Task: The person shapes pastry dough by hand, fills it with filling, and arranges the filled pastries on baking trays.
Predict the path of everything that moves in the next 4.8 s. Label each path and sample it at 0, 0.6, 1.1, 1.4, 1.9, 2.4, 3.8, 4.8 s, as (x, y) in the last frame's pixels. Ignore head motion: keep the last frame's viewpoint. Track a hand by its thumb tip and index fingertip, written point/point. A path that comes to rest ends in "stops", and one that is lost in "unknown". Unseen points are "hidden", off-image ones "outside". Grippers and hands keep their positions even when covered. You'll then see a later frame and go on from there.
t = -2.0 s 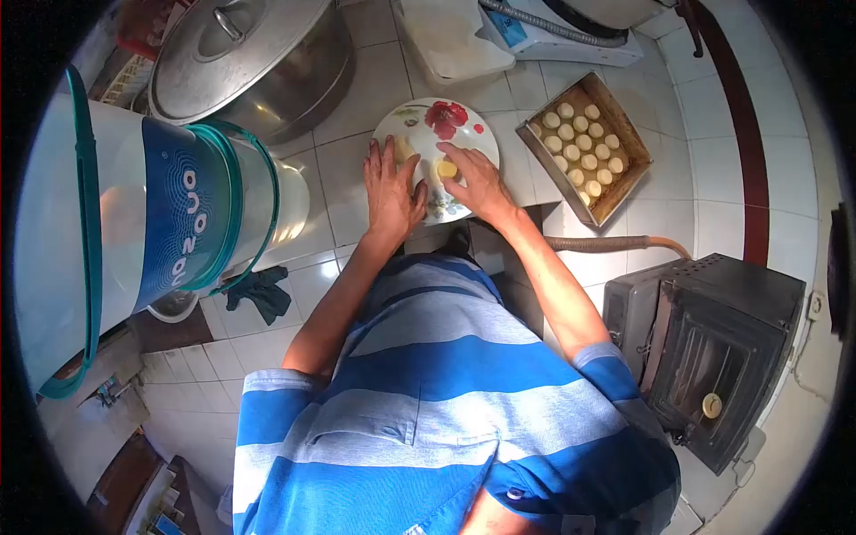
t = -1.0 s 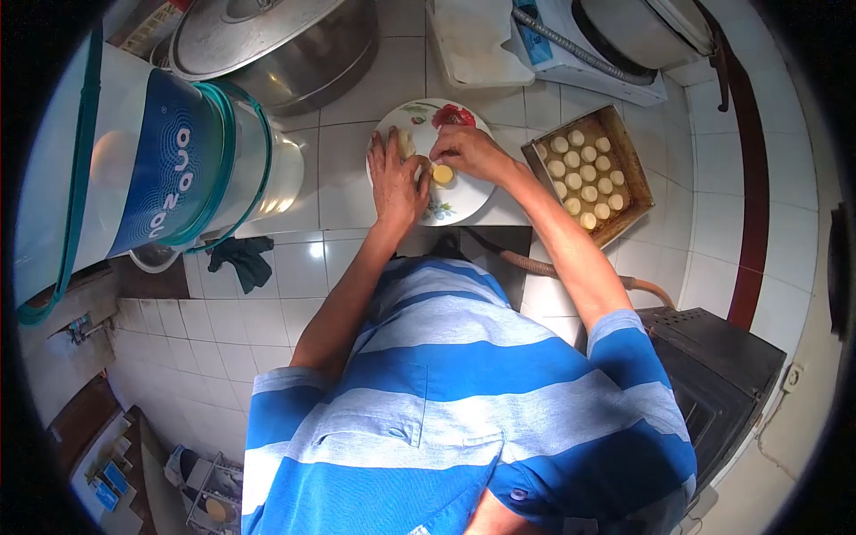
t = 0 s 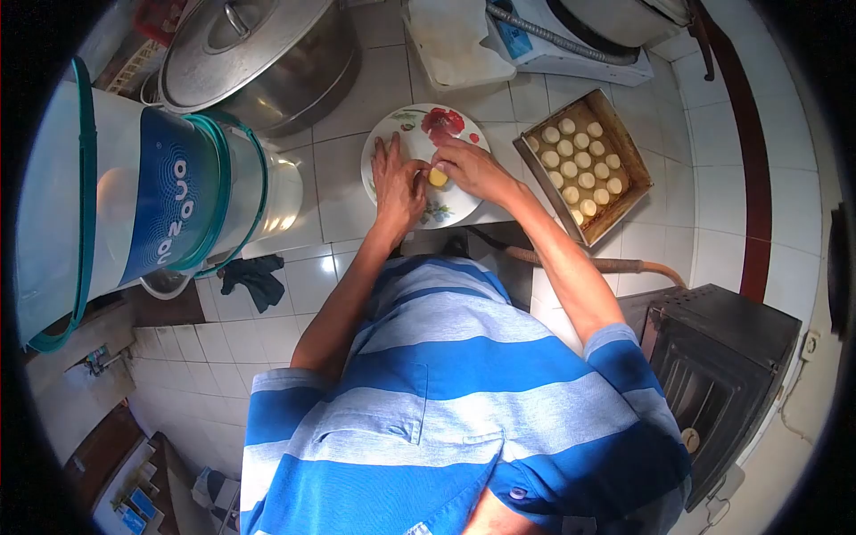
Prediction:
round pastry with yellow filling: (437, 177) (435, 177) (439, 177) (439, 177) (435, 181) (442, 176) (448, 169) (438, 200)
left hand: (423, 173)/(423, 165) (433, 190)/(430, 156) (418, 181)/(422, 167) (419, 177)/(426, 169) (424, 190)/(431, 174) (431, 183)/(431, 160) (447, 161)/(451, 157) (427, 183)/(438, 186)
right hand: (441, 168)/(436, 162) (449, 186)/(443, 163) (447, 186)/(444, 157) (446, 186)/(443, 156) (447, 190)/(436, 167) (457, 187)/(456, 164) (483, 196)/(483, 172) (439, 210)/(441, 179)

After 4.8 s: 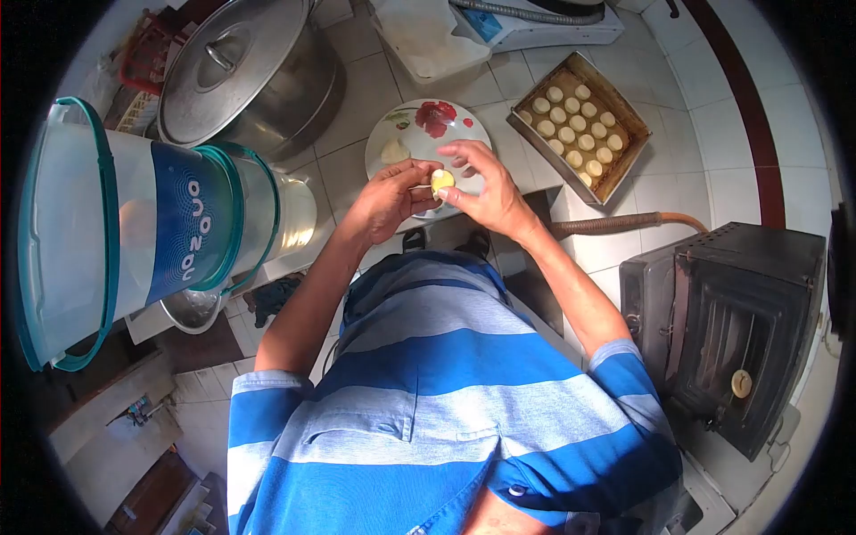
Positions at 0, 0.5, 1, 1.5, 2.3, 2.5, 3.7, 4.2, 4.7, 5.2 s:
right hand: (444, 189)/(439, 159) (451, 192)/(447, 159) (453, 181)/(453, 163) (451, 178)/(458, 157) (456, 173)/(461, 165) (455, 172)/(459, 166) (444, 190)/(460, 146) (452, 187)/(458, 149) (462, 178)/(465, 145) (450, 187)/(460, 150)

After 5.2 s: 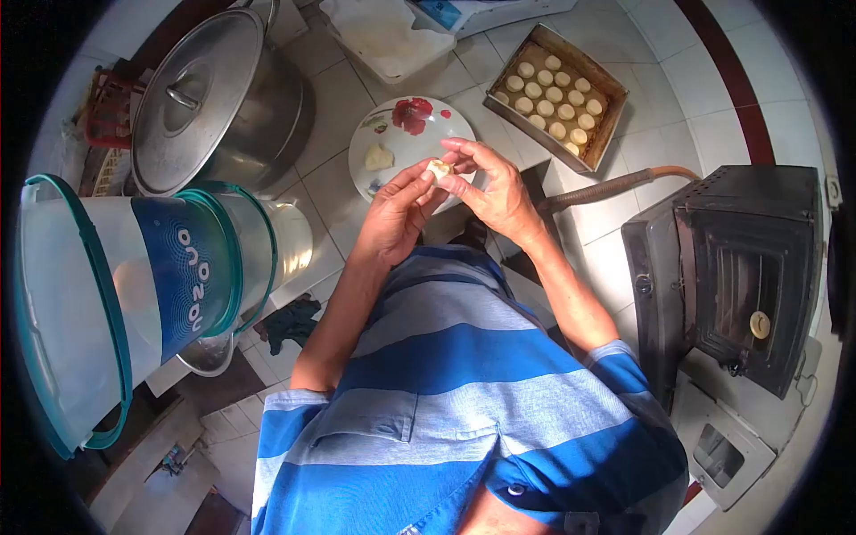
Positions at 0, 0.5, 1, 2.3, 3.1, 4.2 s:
right hand: (443, 183)/(445, 143) (445, 175)/(449, 148) (462, 159)/(449, 155) (440, 180)/(443, 159) (442, 191)/(441, 156) (447, 174)/(444, 136)

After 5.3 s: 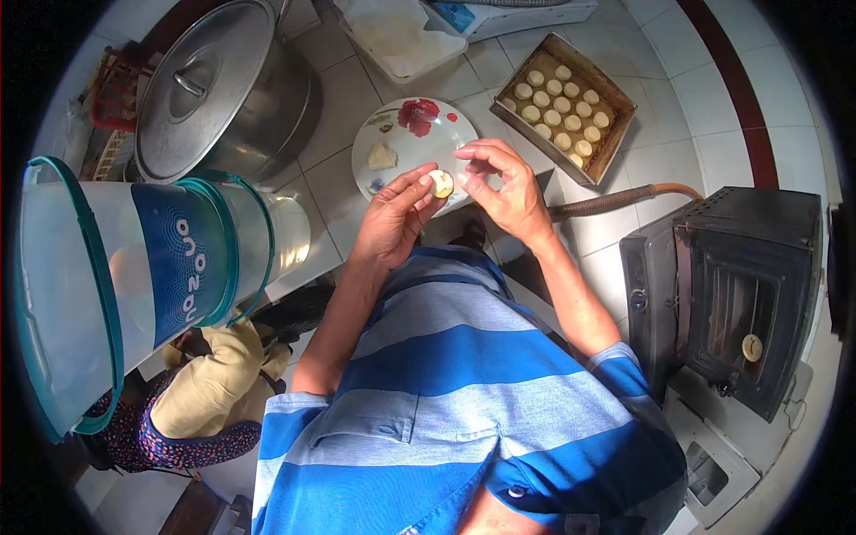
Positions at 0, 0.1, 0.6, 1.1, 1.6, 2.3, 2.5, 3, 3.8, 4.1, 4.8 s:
left hand: (424, 178)/(435, 167) (425, 178)/(436, 168) (435, 185)/(442, 173) (426, 185)/(441, 175) (436, 188)/(450, 176) (435, 182)/(447, 173) (432, 183)/(446, 173) (429, 183)/(448, 179) (428, 186)/(432, 172) stops
right hand: (460, 182)/(458, 158) (458, 181)/(456, 159) (449, 183)/(449, 159) (462, 183)/(455, 160) (456, 187)/(449, 181) (465, 182)/(455, 170) (470, 176)/(460, 166) (450, 212)/(446, 170) (439, 221)/(432, 163) (440, 207)/(440, 162) (439, 189)/(447, 159)

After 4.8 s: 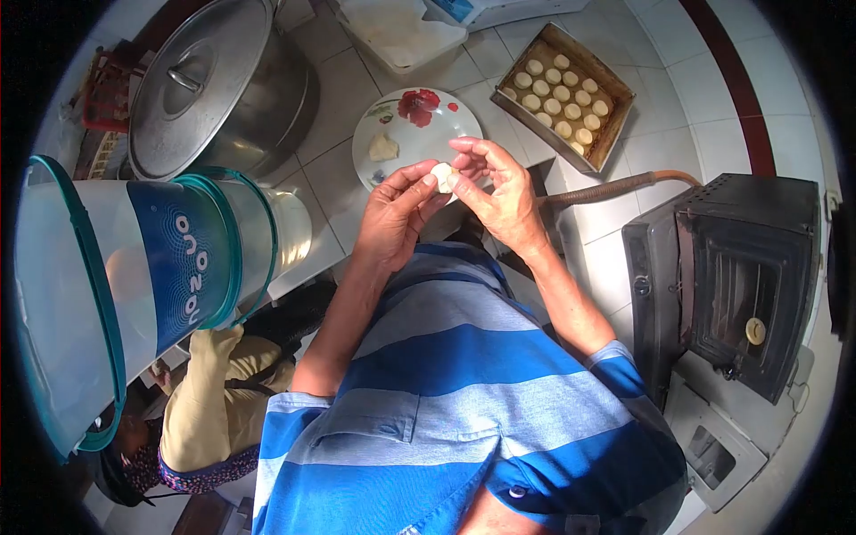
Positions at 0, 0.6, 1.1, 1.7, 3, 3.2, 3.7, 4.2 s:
round pastry with yellow filling: (444, 178) (449, 212) (503, 259) (558, 357) (610, 359) (614, 355) (595, 374) (599, 396)
left hand: (427, 176)/(435, 165) (431, 206)/(444, 196) (482, 249)/(494, 238) (543, 345)/(550, 334) (604, 347)/(607, 339) (609, 342)/(613, 336) (596, 362)/(599, 353) (598, 387)/(603, 377)
right hand: (449, 177)/(455, 147) (462, 210)/(466, 177) (509, 277)/(509, 267) (552, 365)/(564, 359) (607, 361)/(632, 344) (595, 355)/(627, 339) (578, 363)/(614, 360) (588, 394)/(615, 380)

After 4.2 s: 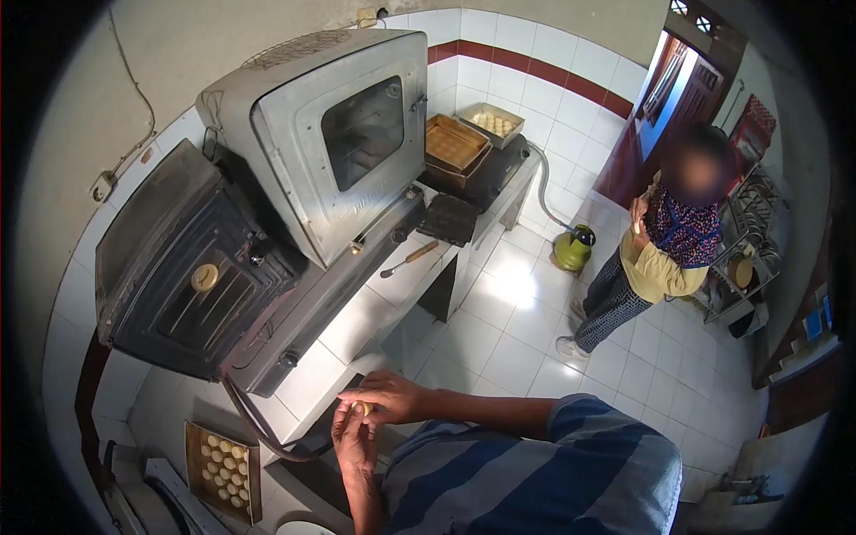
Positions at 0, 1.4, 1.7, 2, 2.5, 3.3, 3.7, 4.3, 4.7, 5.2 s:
round pastry with yellow filling: (362, 407) (425, 345) (375, 416) (343, 471) outside outside stops
left hand: (358, 407)/(353, 397) (412, 348)/(417, 337) (367, 418)/(362, 408) (335, 476)/(331, 467) outside outside outside outside outside outside
right hand: (367, 419)/(344, 392) (428, 353)/(415, 322) (380, 430)/(352, 406) (349, 478)/(320, 473) outside outside outside outside/(322, 531) (323, 534)/(329, 530) outside/(329, 532)

